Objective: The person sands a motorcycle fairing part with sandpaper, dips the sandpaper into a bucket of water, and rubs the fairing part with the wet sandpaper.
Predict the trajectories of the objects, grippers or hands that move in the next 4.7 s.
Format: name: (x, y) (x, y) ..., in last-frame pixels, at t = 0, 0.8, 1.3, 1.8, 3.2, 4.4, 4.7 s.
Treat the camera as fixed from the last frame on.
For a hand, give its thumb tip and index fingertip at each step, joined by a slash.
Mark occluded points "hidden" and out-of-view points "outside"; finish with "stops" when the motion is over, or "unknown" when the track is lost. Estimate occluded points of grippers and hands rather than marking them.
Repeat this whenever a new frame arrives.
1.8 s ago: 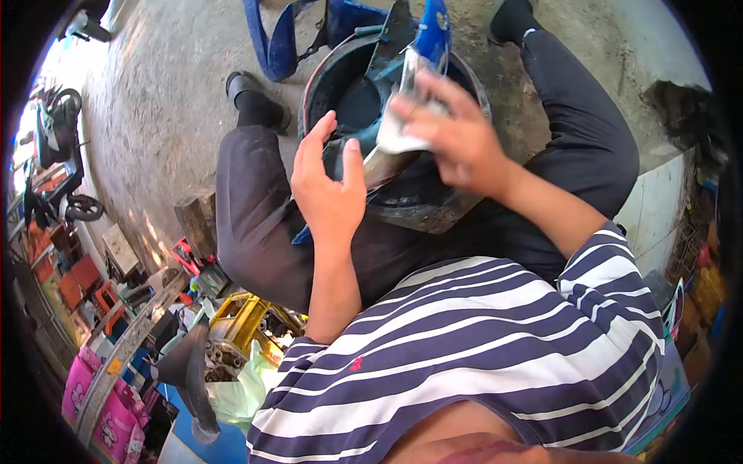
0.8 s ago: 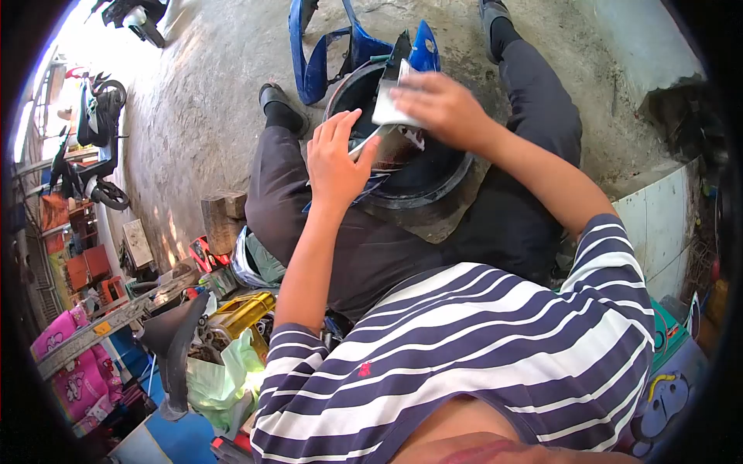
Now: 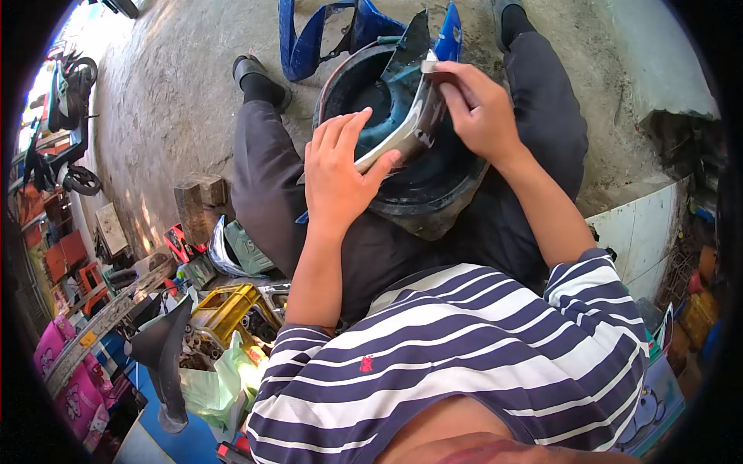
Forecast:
folded sheet of sandpaper: (434, 72) (432, 69) (429, 75) (423, 81) (423, 67) (419, 80) (409, 94)
right hand: (442, 87)/(436, 68) (449, 87)/(441, 70) (446, 100)/(440, 74) (447, 92)/(439, 78) (440, 82)/(437, 69) (438, 96)/(430, 81) (430, 101)/(421, 93)

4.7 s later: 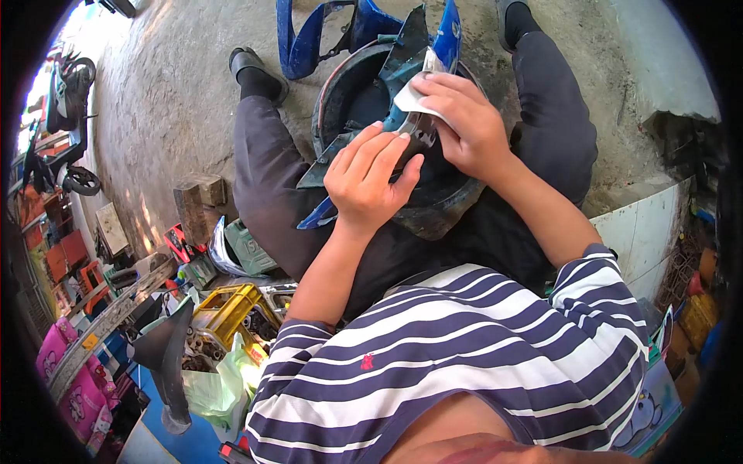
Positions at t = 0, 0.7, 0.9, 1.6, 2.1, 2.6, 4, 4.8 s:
blue and grey motorcycle fairing part: (406, 123) (409, 122) (411, 121) (414, 158) (410, 144) (393, 148) (409, 121) (411, 121)
folded sheet of sandpaper: (412, 99) (412, 95) (420, 73) (415, 101) (464, 106) (518, 117) (499, 87) (495, 82)
left hand: (416, 153)/(405, 137) (413, 152)/(403, 138) (410, 152)/(402, 138) (402, 168)/(390, 136) (405, 145)/(387, 102) (365, 164)/(389, 95) (409, 141)/(421, 51) (416, 139)/(438, 71)
right hand: (434, 105)/(424, 98) (434, 107)/(429, 95) (443, 88)/(438, 79) (440, 125)/(436, 111) (473, 118)/(467, 109) (534, 133)/(525, 106) (502, 85)/(489, 75) (495, 84)/(489, 70)

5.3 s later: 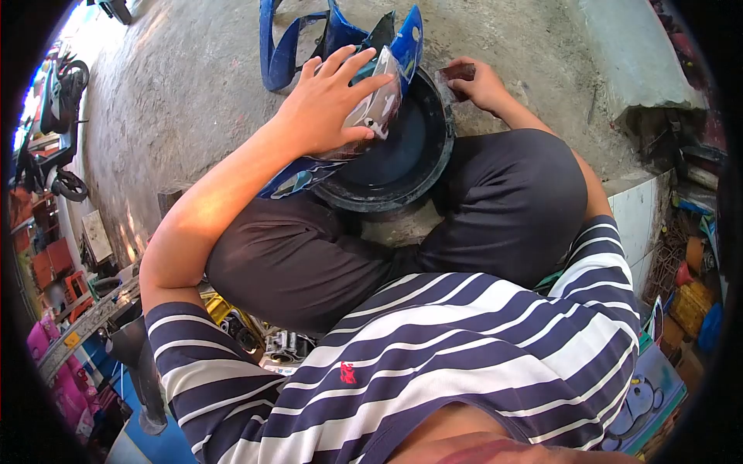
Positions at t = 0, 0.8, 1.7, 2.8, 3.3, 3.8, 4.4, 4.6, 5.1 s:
blue and grey motorcycle fairing part: (369, 109) (367, 110) (357, 126) (350, 126) (361, 120) (359, 120) (348, 133) (349, 143) (358, 147)
folded sheet of sandpaper: (453, 81) (447, 97) stops
left hand: (361, 129)/(390, 75) (356, 127)/(391, 75) (339, 142)/(377, 89) (338, 148)/(347, 95) (346, 144)/(347, 93) (349, 141)/(342, 87) (318, 160)/(310, 104) (307, 145)/(293, 90) (343, 162)/(305, 108)
right hand: (451, 82)/(446, 69) (443, 79)/(446, 69) (421, 144)/(420, 138) (371, 74)/(360, 87) (414, 149)/(417, 149) (381, 174)/(384, 179) (374, 53)/(364, 62) (405, 60)/(392, 67) (400, 166)/(402, 163)

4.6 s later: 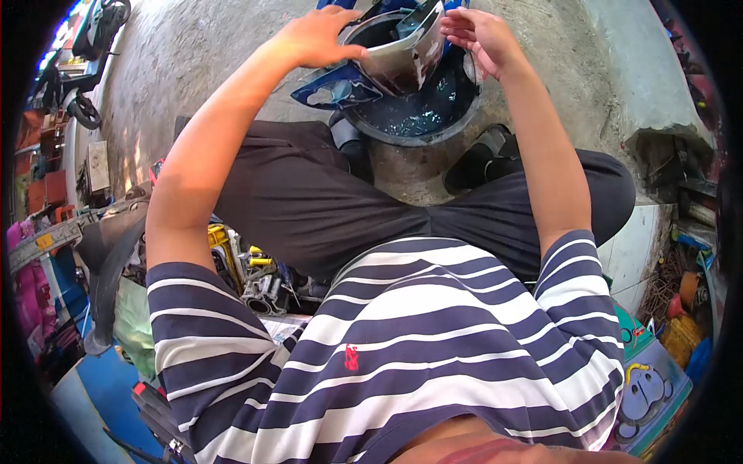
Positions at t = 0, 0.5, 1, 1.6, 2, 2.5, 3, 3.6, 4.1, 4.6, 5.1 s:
blue and grey motorcycle fairing part: (396, 64) (406, 61) (397, 63) (403, 62) (400, 61) (398, 59) (406, 53) (405, 62) (410, 58) (416, 65) (415, 58)
folded sheet of sandpaper: (476, 70) (476, 70) (476, 70) (476, 70) (476, 70) (476, 70) (476, 70) (476, 70) (476, 70) (483, 66) (491, 64)
left hand: (360, 54)/(359, 12) (391, 68)/(369, 21) (401, 89)/(371, 40) (406, 91)/(375, 41) (402, 91)/(372, 39) (398, 84)/(371, 32) (407, 87)/(394, 36) (410, 95)/(381, 42) (422, 97)/(388, 43) stops
right hand: (455, 10)/(443, 16) (425, 126)/(427, 126) (429, 20)/(416, 30) (430, 112)/(432, 104) (410, 103)/(412, 115) (443, 15)/(429, 20) (429, 104)/(432, 96) (432, 39)/(423, 51) (495, 49)/(490, 45) (474, 59)/(474, 59) (485, 60)/(488, 54)

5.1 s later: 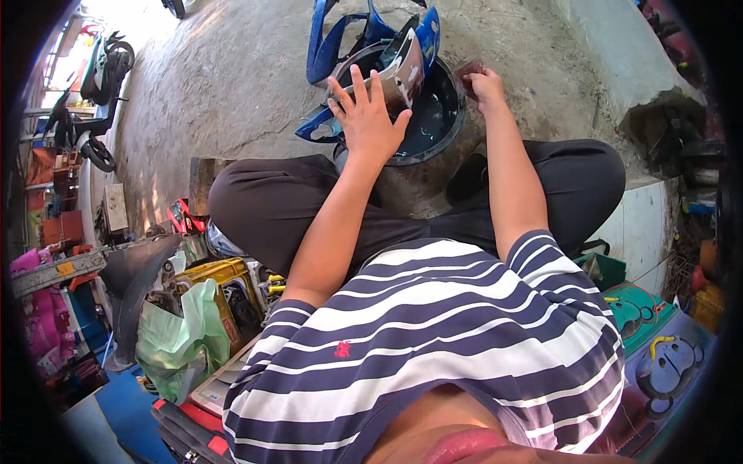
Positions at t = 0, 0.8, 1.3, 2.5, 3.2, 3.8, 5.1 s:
blue and grey motorcycle fairing part: (395, 84) (395, 84) (383, 89) (382, 86) (380, 85) (383, 86) hidden
folded sheet of sandpaper: (469, 77) (419, 53) (409, 65) (396, 73) (392, 74) (392, 67) (390, 68)
left hand: (404, 114)/(371, 71) (408, 118)/(380, 73) (388, 120)/(356, 75) (387, 133)/(363, 82) stops
right hand: (464, 74)/(465, 68) (422, 63)/(420, 52) (418, 75)/(421, 71) (415, 84)/(406, 67) (415, 78)/(399, 59) (413, 82)/(396, 64) (407, 82)/(395, 67)

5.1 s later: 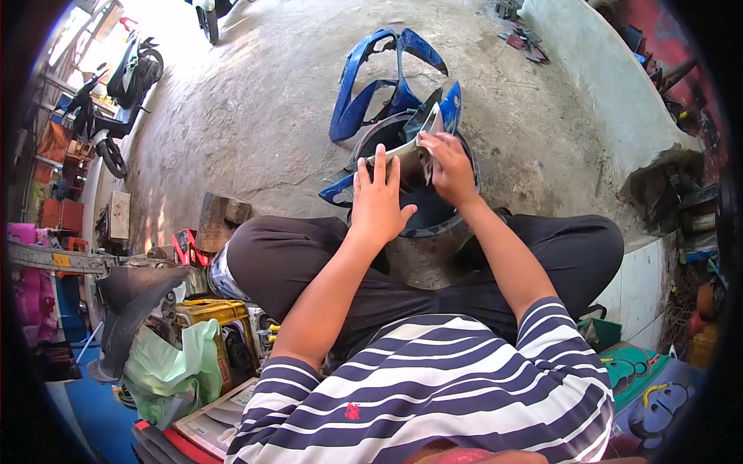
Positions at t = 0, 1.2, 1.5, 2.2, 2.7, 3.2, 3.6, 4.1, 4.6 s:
blue and grey motorcycle fairing part: hidden (404, 161) (405, 160) (407, 158) (410, 157) (418, 169) (412, 190) (419, 187) (417, 180)
folded sheet of sandpaper: (424, 151) (421, 153) (421, 153) (436, 140) (456, 162) (459, 156) (475, 160) (448, 169) (441, 161)
right hand: (432, 159)/(422, 144) (430, 160)/(416, 140) (432, 162)/(418, 141) (433, 156)/(422, 134) (452, 165)/(447, 153) (459, 162)/(451, 150) (469, 168)/(457, 156) (454, 176)/(442, 161) (447, 174)/(435, 155)

